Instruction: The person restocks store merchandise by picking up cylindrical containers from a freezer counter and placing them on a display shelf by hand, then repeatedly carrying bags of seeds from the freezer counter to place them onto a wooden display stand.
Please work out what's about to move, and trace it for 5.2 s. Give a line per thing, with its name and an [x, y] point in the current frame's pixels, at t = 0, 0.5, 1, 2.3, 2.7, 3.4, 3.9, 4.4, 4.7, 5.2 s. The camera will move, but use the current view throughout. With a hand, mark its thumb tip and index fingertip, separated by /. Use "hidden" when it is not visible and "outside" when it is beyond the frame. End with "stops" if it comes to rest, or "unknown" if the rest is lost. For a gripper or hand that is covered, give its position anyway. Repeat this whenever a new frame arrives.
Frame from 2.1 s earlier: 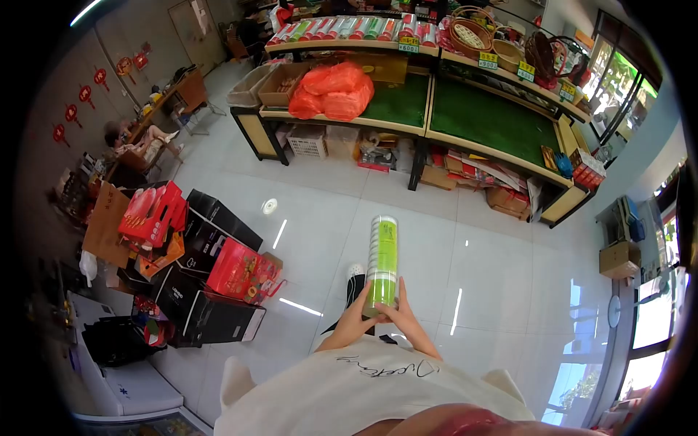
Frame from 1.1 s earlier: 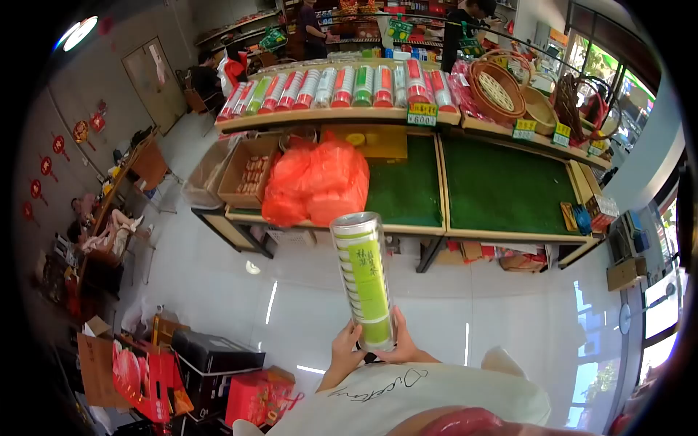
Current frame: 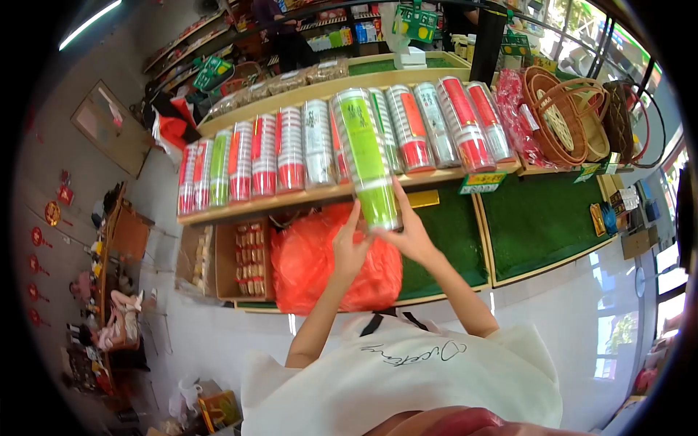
green-label sleeve of cups: [365, 159] [359, 114] stops
left hand: [376, 233]/[355, 203] [369, 164]/[345, 140] [380, 172]/[342, 151] unknown
right hand: [379, 230]/[398, 180] [368, 156]/[379, 123] [620, 258]/[659, 243] unknown

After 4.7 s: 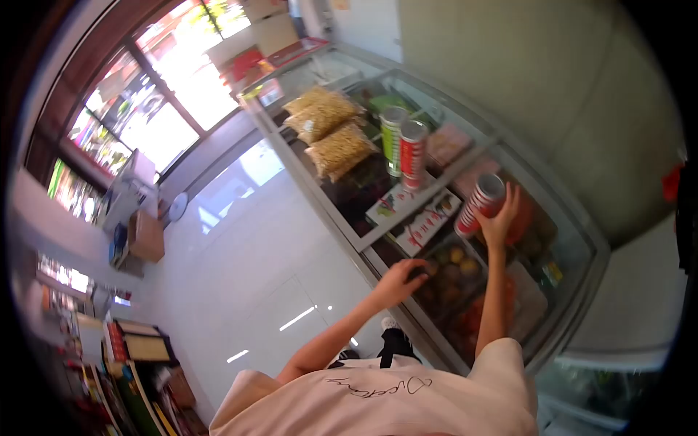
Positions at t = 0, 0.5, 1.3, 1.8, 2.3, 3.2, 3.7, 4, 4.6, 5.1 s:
orange-label sleeve of red cups: [479, 206] [394, 278] outside outside outside hidden hidden hidden hidden hidden
left hand: [423, 277]/[424, 263] [374, 332]/[347, 301] outside outside unknown
right hand: [475, 206]/[509, 183] [388, 297]/[387, 283] outside outside unknown

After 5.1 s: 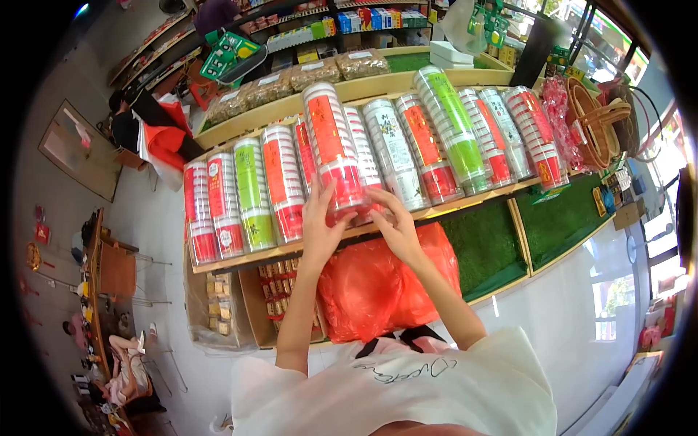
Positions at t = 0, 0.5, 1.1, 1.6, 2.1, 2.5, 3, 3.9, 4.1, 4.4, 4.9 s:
left hand: [354, 214]/[331, 178] [361, 231]/[317, 210] [552, 335]/[556, 318] [555, 394]/[561, 380] [587, 435]/[591, 432] outside [572, 417]/[571, 414] [594, 435]/[593, 433] [593, 431]/[592, 429] [600, 428]/[601, 424] unknown
right hand: [374, 214]/[369, 193] [474, 284]/[474, 279] [564, 393]/[567, 391] [556, 434]/[559, 433] outside outside unknown

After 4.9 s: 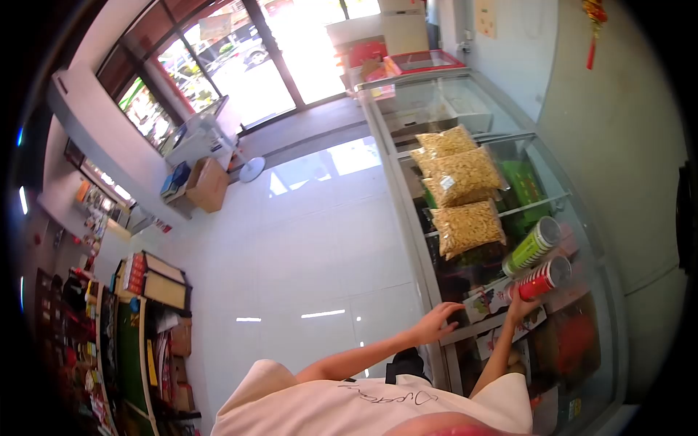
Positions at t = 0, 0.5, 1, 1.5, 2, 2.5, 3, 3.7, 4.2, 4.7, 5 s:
red-label sleeve of red cups: [540, 281] [311, 358] outside outside outside hidden hidden hidden hidden hidden hidden
left hand: [456, 325]/[464, 306] [318, 402]/[283, 380] outside outside outside outside unknown
right hand: [519, 287]/[542, 290] [306, 384]/[315, 358] outside outside outside unknown

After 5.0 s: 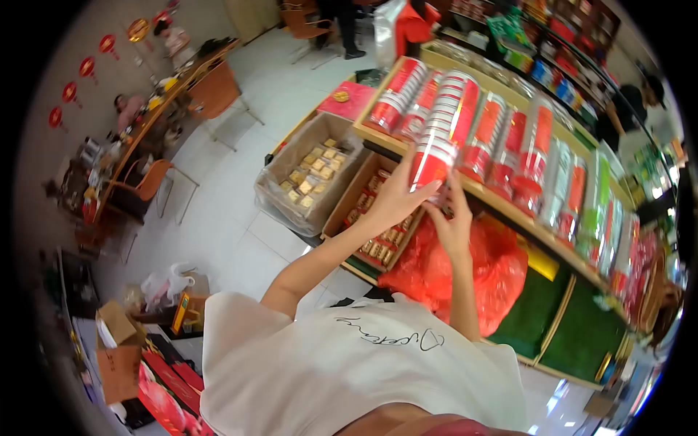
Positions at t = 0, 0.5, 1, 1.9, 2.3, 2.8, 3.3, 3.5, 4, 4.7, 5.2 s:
red-label sleeve of red cups: [444, 133] [439, 87] [447, 95] stops
left hand: [438, 185]/[414, 141] [434, 127]/[426, 93] [432, 130]/[429, 99] [440, 137]/[428, 96] [469, 182]/[466, 148] [475, 395]/[495, 390] [510, 426]/[526, 420] outside unknown
right hand: [428, 206]/[449, 173] [438, 130]/[452, 104] [442, 168]/[459, 152] [377, 403]/[382, 404] [384, 417]/[389, 416] outside outside outside outside outside outside

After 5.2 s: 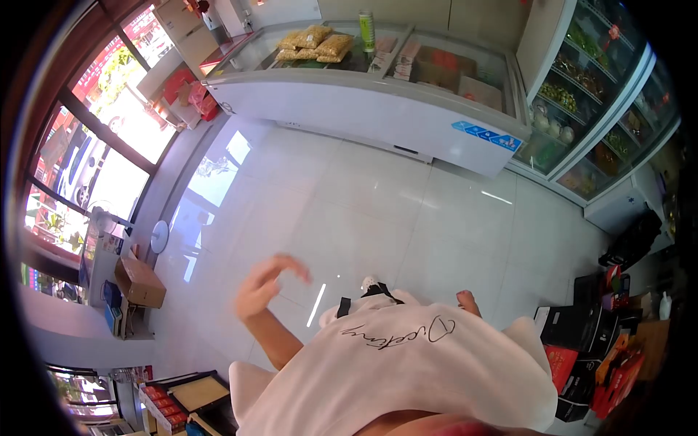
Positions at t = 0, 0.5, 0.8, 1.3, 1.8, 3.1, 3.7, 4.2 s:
green-label sleeve of cups: [368, 33] [368, 33] [368, 33] [368, 33] [368, 30] [386, 147] [457, 305] outside
left hand: [283, 284]/[299, 268] [319, 135]/[306, 132] [326, 86]/[314, 85] [347, 40]/[339, 36] [369, 21]/[362, 16] [424, 84]/[412, 109] [511, 213]/[530, 266] [532, 384]/[540, 422]
right hand: [458, 295]/[458, 296] [431, 237]/[429, 237] [424, 162]/[421, 159] [383, 67]/[384, 63] [377, 38]/[379, 37] [423, 92]/[385, 98] [507, 211]/[477, 263] [518, 372]/[488, 408]

